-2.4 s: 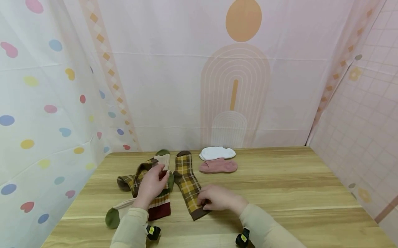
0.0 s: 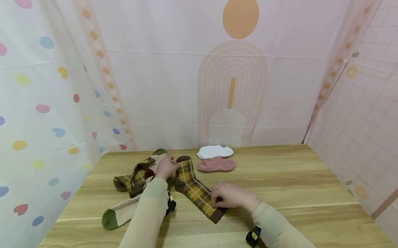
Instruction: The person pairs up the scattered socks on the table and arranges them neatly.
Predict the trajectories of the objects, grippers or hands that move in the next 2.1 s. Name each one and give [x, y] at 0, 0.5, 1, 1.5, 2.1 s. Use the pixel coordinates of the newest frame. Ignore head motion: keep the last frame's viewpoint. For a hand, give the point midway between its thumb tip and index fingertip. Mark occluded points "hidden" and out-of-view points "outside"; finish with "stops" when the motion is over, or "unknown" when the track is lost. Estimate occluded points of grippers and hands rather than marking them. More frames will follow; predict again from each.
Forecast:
right hand: [206, 205] [206, 205] [204, 197] [207, 197] unknown

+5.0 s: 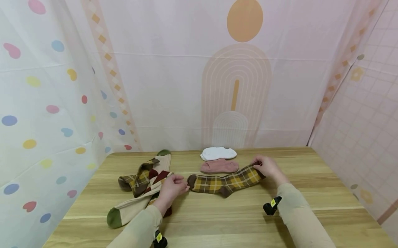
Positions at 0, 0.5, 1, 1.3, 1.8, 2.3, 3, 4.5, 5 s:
yellow and brown plaid sock: [141, 177] [141, 177] [141, 177] [141, 177] [141, 177] [141, 177] [141, 177] [143, 175] [154, 176]
left hand: [176, 180] [176, 178] [175, 177] [169, 174] [148, 167] [129, 165] [113, 169] [123, 166] [137, 171]
right hand: [243, 164] [243, 161] [236, 159] [232, 158] [223, 156] [215, 156] [204, 162] [193, 165] [190, 167]

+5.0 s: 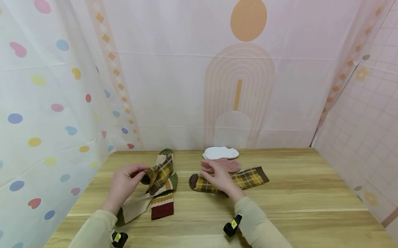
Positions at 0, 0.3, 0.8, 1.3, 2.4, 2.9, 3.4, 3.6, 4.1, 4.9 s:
yellow and brown plaid sock: [159, 176] [168, 175] [172, 182] [173, 183] [172, 182] [173, 182] [172, 182] [172, 182] [172, 182] hidden
left hand: [140, 169] [150, 181] [161, 200] [164, 193] [158, 186] [158, 190] [158, 193] stops
right hand: [192, 166] [190, 167] [191, 167] [189, 168] [185, 167] [181, 169] [176, 172] stops

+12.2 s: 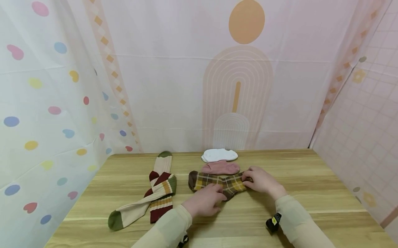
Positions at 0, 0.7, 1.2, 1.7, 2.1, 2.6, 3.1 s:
left hand: [214, 204] [214, 202] [207, 193] [198, 187] [191, 184] [173, 186] [156, 188]
right hand: [233, 181] [230, 177] [227, 176] [223, 177] [218, 180] [207, 183] [192, 184]

